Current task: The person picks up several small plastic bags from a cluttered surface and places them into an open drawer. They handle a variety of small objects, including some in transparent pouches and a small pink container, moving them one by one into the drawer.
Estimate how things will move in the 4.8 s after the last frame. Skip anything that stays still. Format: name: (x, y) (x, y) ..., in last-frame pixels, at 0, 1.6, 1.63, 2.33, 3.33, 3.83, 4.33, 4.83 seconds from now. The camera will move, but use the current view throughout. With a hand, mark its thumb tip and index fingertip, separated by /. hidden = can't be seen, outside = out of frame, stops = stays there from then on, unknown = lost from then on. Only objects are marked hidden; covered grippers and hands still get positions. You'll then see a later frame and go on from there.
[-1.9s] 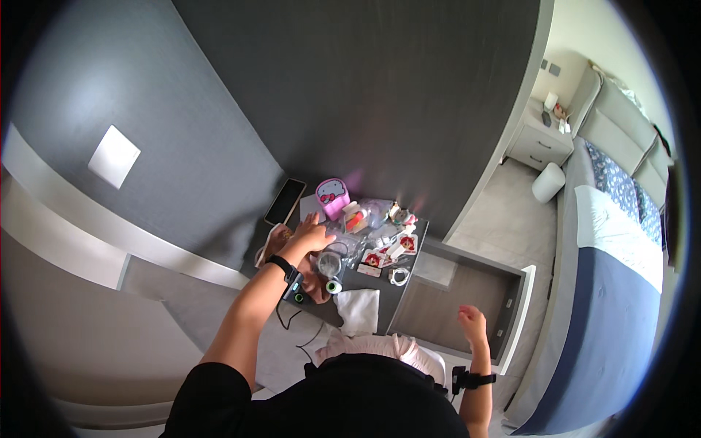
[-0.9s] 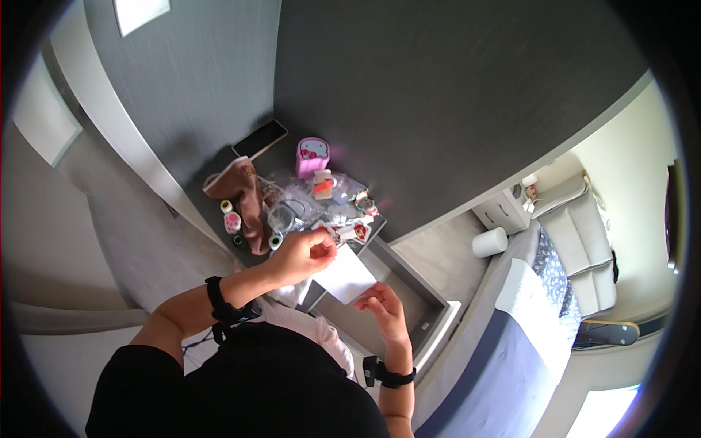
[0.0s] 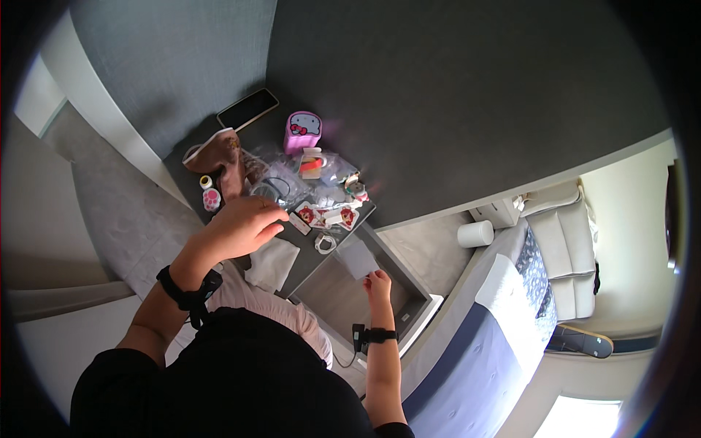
clear zip bag with coiled dark cable: (272, 191) (272, 191) (272, 191) (272, 191) (272, 191) (274, 191) (269, 200) (345, 252)
left hand: (277, 226)/(281, 218) (284, 219)/(285, 211) (284, 219)/(285, 210) (286, 219)/(287, 213) (265, 219)/(265, 208) (268, 188)/(264, 168) (274, 181)/(269, 179) (329, 230)/(327, 225)
right hand: (370, 269)/(368, 272) (351, 269)/(349, 265) (351, 268)/(349, 264) (346, 267)/(344, 260) (352, 281)/(352, 272) (359, 304)/(360, 295) (360, 299)/(362, 291) (344, 289)/(352, 272)

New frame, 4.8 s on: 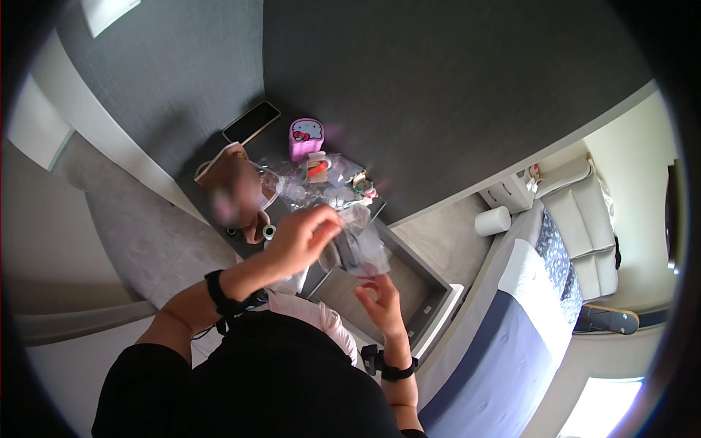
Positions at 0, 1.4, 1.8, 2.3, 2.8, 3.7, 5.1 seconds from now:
clear zip bag with coiled dark cable: (355, 247) (336, 273) (333, 278) (329, 288) (326, 288) (337, 278) (329, 254)
left hand: (339, 228)/(336, 224) (307, 286)/(309, 259) (311, 294)/(314, 260) (317, 305)/(331, 258) (310, 306)/(320, 263) (320, 280)/(328, 260) (302, 253)/(277, 256)
right hand: (361, 285)/(367, 268) (351, 282)/(340, 279) (347, 287)/(343, 283) (343, 285)/(346, 281) (345, 282)/(343, 276) (347, 281)/(343, 278) (336, 279)/(348, 283)

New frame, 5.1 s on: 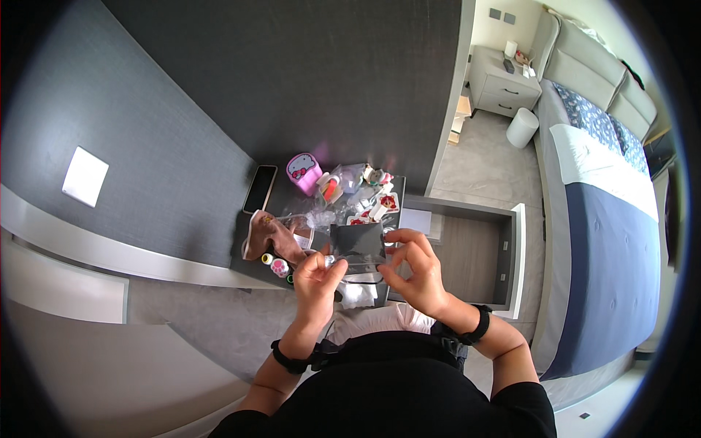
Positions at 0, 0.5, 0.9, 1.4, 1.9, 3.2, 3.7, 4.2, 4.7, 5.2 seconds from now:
clear zip bag with coiled dark cable: (358, 252) (369, 272) (430, 234) (414, 222) (408, 221) (414, 223) stops
clear pouch with colorful small items: (330, 188) (330, 188) (330, 188) (330, 188) (330, 188) (330, 188) (330, 188) (341, 200) (415, 276) (454, 250)
left hand: (343, 264)/(324, 278) (352, 266)/(344, 257) (337, 270)/(335, 266) (317, 279)/(316, 273) (315, 279)/(313, 271) (345, 279)/(339, 265) (354, 224)/(338, 204) (357, 234)/(338, 197) (393, 297)/(405, 263) (365, 282)/(365, 256)
right hand: (383, 269)/(395, 267) (391, 291)/(381, 275) (439, 227)/(442, 229) (415, 226)/(417, 231) (407, 232)/(421, 231) (418, 257)/(414, 251) (450, 271)/(447, 260) (445, 267)/(440, 254) (437, 271)/(437, 266) (480, 240)/(474, 249)

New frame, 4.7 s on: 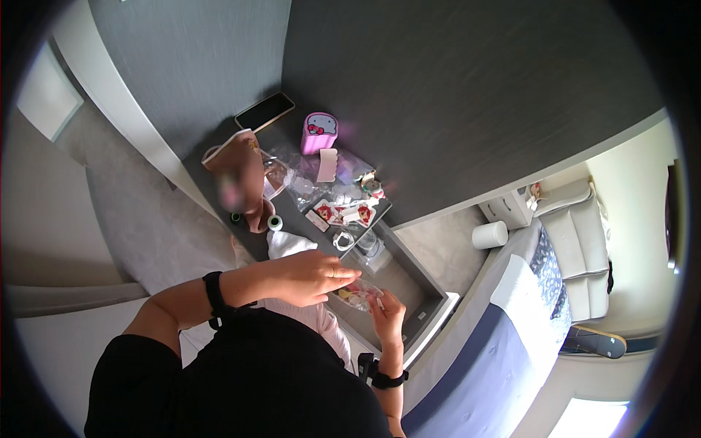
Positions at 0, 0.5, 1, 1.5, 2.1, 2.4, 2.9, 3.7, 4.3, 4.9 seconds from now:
clear pouch with colorful small items: (357, 293) (390, 290) (396, 277) (380, 277) (360, 297) (357, 295) (358, 292) (358, 292) (358, 292) hidden
clear plastic bag with translucent pieces: (298, 184) (298, 184) (298, 184) (298, 184) (298, 184) (299, 183) (310, 193) (372, 279) (372, 256) (355, 269)
left hand: (323, 298)/(354, 277) (305, 267)/(320, 245) (298, 251)/(311, 226) (308, 249)/(322, 227) (285, 245)/(292, 218) (292, 238)/(299, 207) (308, 243)/(330, 187) (340, 244)/(350, 226) (353, 237)/(354, 239) (355, 258)/(351, 251)
right hand: (367, 298)/(370, 293) (412, 296)/(403, 299) (409, 277)/(404, 283) (396, 278)/(390, 283) (371, 301)/(371, 300) (375, 297)/(378, 299) (373, 284)/(375, 277) (375, 290)/(389, 284) (395, 279)/(403, 249) (373, 268)/(371, 267)

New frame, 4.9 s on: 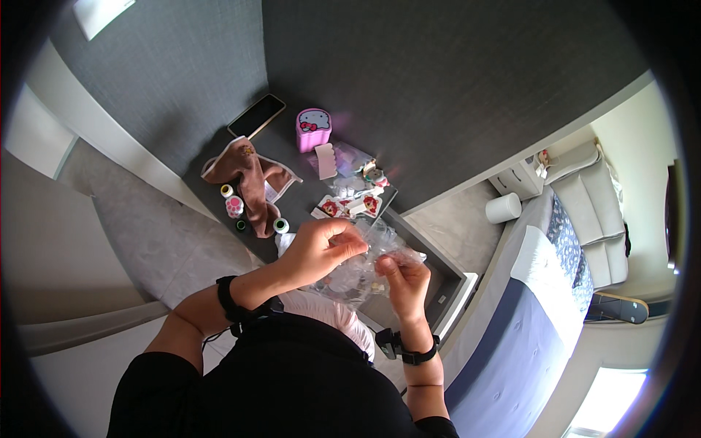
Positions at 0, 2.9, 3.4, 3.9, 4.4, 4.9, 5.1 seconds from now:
clear plastic bag with translucent pieces: (361, 265) (357, 270) (360, 280) (365, 262) (374, 255) (413, 265) (415, 271)
left hand: (362, 253)/(358, 246) (348, 250)/(348, 246) (338, 253)/(354, 259) (355, 282)/(364, 231) (360, 271)/(365, 234) (328, 243)/(329, 213) (324, 239)/(321, 210)
right hand: (383, 261)/(381, 259) (380, 263)/(378, 256) (398, 269)/(391, 272) (397, 268)/(387, 276) (376, 271)/(376, 251) (409, 277)/(420, 267) (410, 281)/(417, 274)

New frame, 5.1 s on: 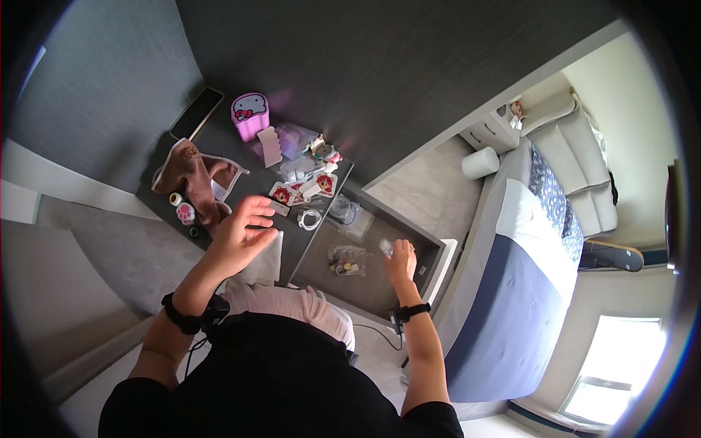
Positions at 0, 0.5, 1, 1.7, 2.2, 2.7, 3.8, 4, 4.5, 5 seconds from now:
clear plastic bag with translucent pieces: (388, 247) (384, 234) (382, 236) (382, 236) (382, 236) (382, 236) hidden hidden hidden hidden
clear plastic bag with whitish pieces: (296, 168) (296, 168) (296, 168) (296, 168) (302, 168) (284, 162) (338, 245) (333, 230) stops
left hand: (276, 234)/(268, 203) (276, 231)/(271, 198) (286, 235)/(280, 202) (288, 188)/(282, 183) (293, 182)/(294, 178) (256, 160)/(255, 160) (325, 247)/(330, 210) (321, 228)/(323, 228) (321, 228)/(322, 227) (312, 227)/(307, 229)
right hand: (388, 255)/(393, 247) (379, 251)/(380, 243) (376, 260)/(375, 243) (372, 263)/(374, 247) (365, 267)/(367, 250) (365, 260)/(366, 243) (380, 215)/(376, 221) (384, 207)/(375, 208) (344, 233)/(347, 232) (349, 234)/(347, 236)

